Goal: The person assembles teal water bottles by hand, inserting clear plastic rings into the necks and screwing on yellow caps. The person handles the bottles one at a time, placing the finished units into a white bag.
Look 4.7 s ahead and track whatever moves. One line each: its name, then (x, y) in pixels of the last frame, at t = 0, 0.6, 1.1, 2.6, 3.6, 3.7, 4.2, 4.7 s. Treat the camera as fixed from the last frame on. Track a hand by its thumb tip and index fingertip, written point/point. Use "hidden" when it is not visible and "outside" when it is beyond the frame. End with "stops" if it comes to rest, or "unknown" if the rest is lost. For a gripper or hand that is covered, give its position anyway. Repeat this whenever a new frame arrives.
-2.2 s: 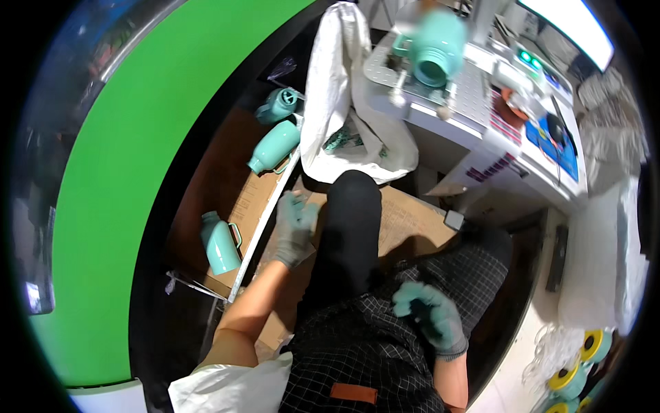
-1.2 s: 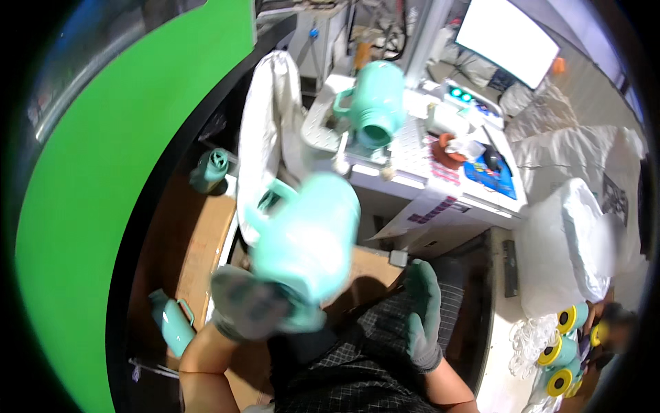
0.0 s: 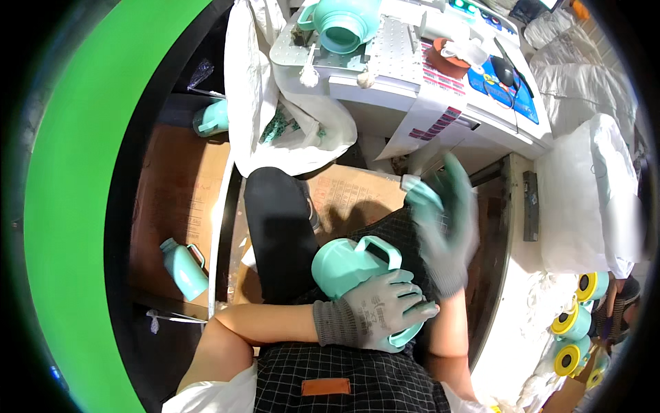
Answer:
teal bottle with handle: (356, 277) (420, 284) (438, 275) (388, 286) (492, 264) (488, 274) (482, 268) (478, 265)
white strip of red labels: (431, 116) (431, 116) (431, 116) (431, 116) (431, 116) (433, 111) (438, 114) (415, 128)
clear plastic ring: hidden hidden (504, 263) (403, 254) hidden hidden hidden hidden
left hand: (402, 333)/(437, 300) (401, 290)/(432, 248) (416, 291)/(451, 236) (383, 251)/(390, 240) (395, 130)/(378, 116) (419, 144)/(409, 131) (426, 154)/(419, 132) (421, 210)/(421, 204)
right hand: (441, 203)/(462, 171) (494, 301)/(497, 298) (495, 273)/(495, 272) (380, 292)/(393, 276) (469, 330)/(503, 308) (457, 333)/(498, 321) (439, 320)/(493, 306) (426, 317)/(482, 315)

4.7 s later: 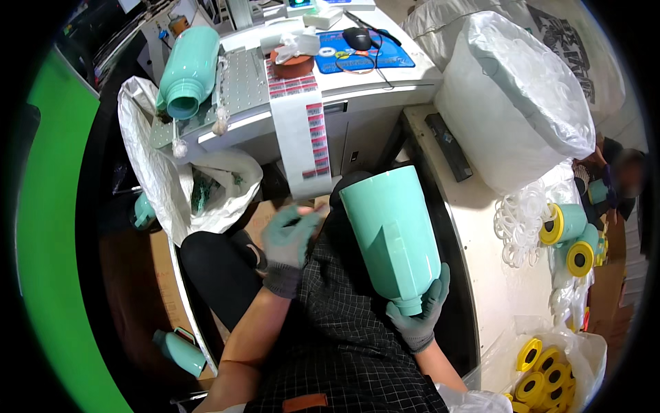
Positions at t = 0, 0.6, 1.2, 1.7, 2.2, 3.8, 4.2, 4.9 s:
teal bottle with handle: (190, 69) (190, 69) (167, 75) (252, 305) (250, 301) (269, 250) (302, 247) (302, 263)
teal bottle with handle: (393, 237) (377, 239) (377, 154) (181, 65) (184, 67) (157, 85) stops
yellow screw cap: hidden hidden hidden hidden hidden (378, 230) (392, 229) (368, 247)
small red barcode sticker: (321, 209) (350, 221) (368, 107) hidden hidden (273, 248) (289, 233) (315, 237)
left hand: (316, 214)/(314, 209) (341, 226)/(339, 224) (184, 111)/(194, 87) (275, 306)/(236, 253) (270, 298)/(242, 248) (196, 226)/(205, 214) (230, 251)/(248, 233) (252, 262)/(258, 249)
right hand: (386, 305)/(436, 279) (376, 311)/(407, 293) (405, 243)/(459, 196) (226, 115)/(184, 87) (196, 106)/(177, 98) (410, 232)/(414, 227) (388, 235)/(402, 220) (367, 289)/(371, 244)

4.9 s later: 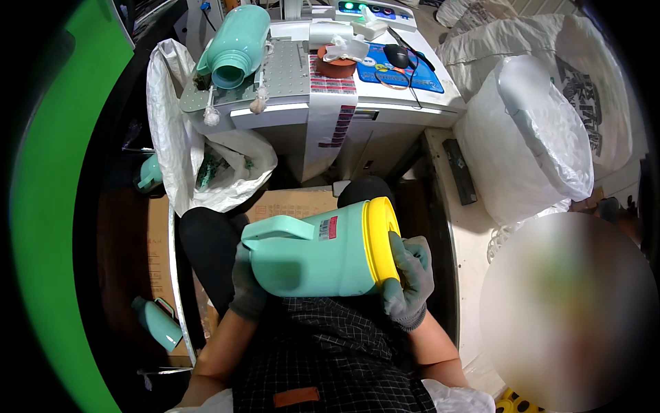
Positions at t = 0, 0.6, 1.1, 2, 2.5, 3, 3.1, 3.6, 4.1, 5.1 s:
teal bottle with handle: (311, 251) (415, 287) (563, 214) stops
teal bottle with handle: (125, 319) (125, 319) (125, 319) (148, 308) (252, 300) (269, 296) (275, 293) (243, 297) (287, 283) (351, 294)
yellow screw cap: (382, 244) (505, 221) (549, 209) stops
left hand: (255, 244)/(263, 233) (292, 290)/(291, 251) (269, 269)/(261, 241) (148, 316)/(152, 302) (244, 279)/(223, 252) (360, 324)/(378, 269) (362, 331)/(384, 280) (325, 328)/(336, 274) (298, 320)/(311, 267) (319, 303)/(344, 258)
right hand: (377, 281)/(387, 240) (453, 277)/(436, 257) (512, 207)/(503, 191) (277, 278)/(269, 270) (362, 273)/(362, 228) (365, 311)/(364, 304) (373, 324)/(368, 312) (426, 274)/(437, 249) (357, 251)/(360, 241) (497, 245)/(499, 244)

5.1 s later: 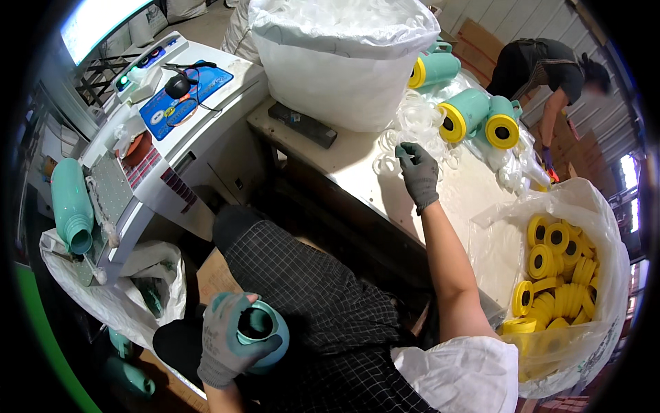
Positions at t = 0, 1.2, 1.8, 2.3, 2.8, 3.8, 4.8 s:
teal bottle with handle: (259, 337) (224, 348) (237, 359) (297, 310) (321, 227) (303, 237) (296, 252)
white strip of red labels: (170, 194) (170, 194) (170, 194) (170, 194) (180, 183) (176, 197) (171, 197)
clear plastic ring: (404, 153) (230, 310) (246, 311) hidden hidden hidden hidden
left hand: (274, 341)/(253, 297) (229, 339)/(220, 316) (228, 330)/(224, 317) (295, 319)/(256, 281) (196, 217)/(191, 215) (199, 234)/(185, 227) (247, 256)/(249, 253)
right hand: (395, 151)/(398, 147) (252, 359)/(244, 336) (258, 359)/(259, 341) (355, 279)/(341, 252) (374, 278)/(390, 219) (350, 293)/(372, 231) (338, 309)/(354, 264)

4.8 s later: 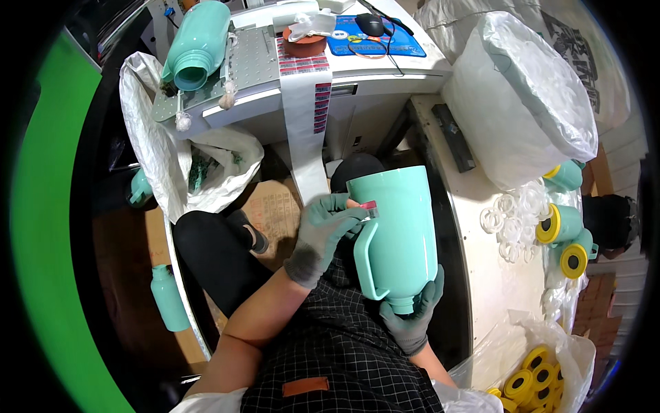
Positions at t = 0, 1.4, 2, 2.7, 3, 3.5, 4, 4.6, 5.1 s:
teal bottle with handle: (198, 43) (230, 284) (265, 275) (288, 261) (293, 259) (285, 238) (320, 247) (309, 246) (554, 284)
teal bottle with handle: (395, 235) (185, 44) (199, 43) stops
yellow screw cap: hidden hidden hidden (490, 395) (529, 350) (401, 234) (405, 217) (389, 229) (511, 306)
small red barcode sticker: (369, 210) hidden hidden (301, 309) (303, 305) (290, 243) (328, 238) (345, 247) hidden
left hand: (360, 209)/(361, 208) (257, 273)/(230, 230) (218, 259)/(218, 223) (261, 214)/(256, 187) (261, 211)/(262, 186) (216, 240)/(218, 223) (242, 240)/(257, 235) (221, 239)/(234, 237) (316, 262)/(313, 203)
right hand: (380, 304)/(431, 278) (194, 95)/(177, 62) (313, 189)/(326, 152) (484, 383)/(489, 391) (509, 338)/(524, 341) (399, 235)/(410, 220) (379, 247)/(399, 206) (382, 257)/(389, 219) (501, 281)/(516, 270)

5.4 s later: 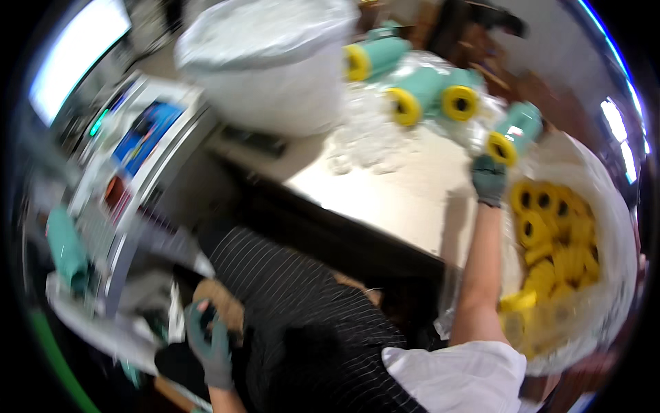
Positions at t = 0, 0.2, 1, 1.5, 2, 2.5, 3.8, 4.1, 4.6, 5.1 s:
teal bottle with handle: (518, 128) (493, 150) hidden hidden hidden hidden hidden hidden hidden hidden
teal bottle with handle: (129, 384) (129, 384) (129, 384) (129, 384) (135, 382) (126, 387) (215, 358) (210, 361) (214, 358) (202, 373)
yellow screw cap: (501, 150) (481, 166) stops
left hand: (217, 324)/(205, 303) (214, 331)/(199, 317) (187, 266)/(180, 271) (164, 388)/(161, 397) (149, 381)/(152, 385) (166, 399)/(162, 400) (289, 329)/(245, 289) (287, 331)/(245, 291) (285, 327)/(248, 295) (268, 350)/(225, 326)
right hand: (503, 164)/(498, 166) (370, 181)/(353, 179) (251, 245)/(250, 222) (244, 239)/(243, 216) (249, 245)/(248, 221) (205, 297)/(186, 268) (284, 323)/(267, 316) (274, 332)/(259, 321) (283, 321)/(273, 318) (157, 317)/(132, 272)

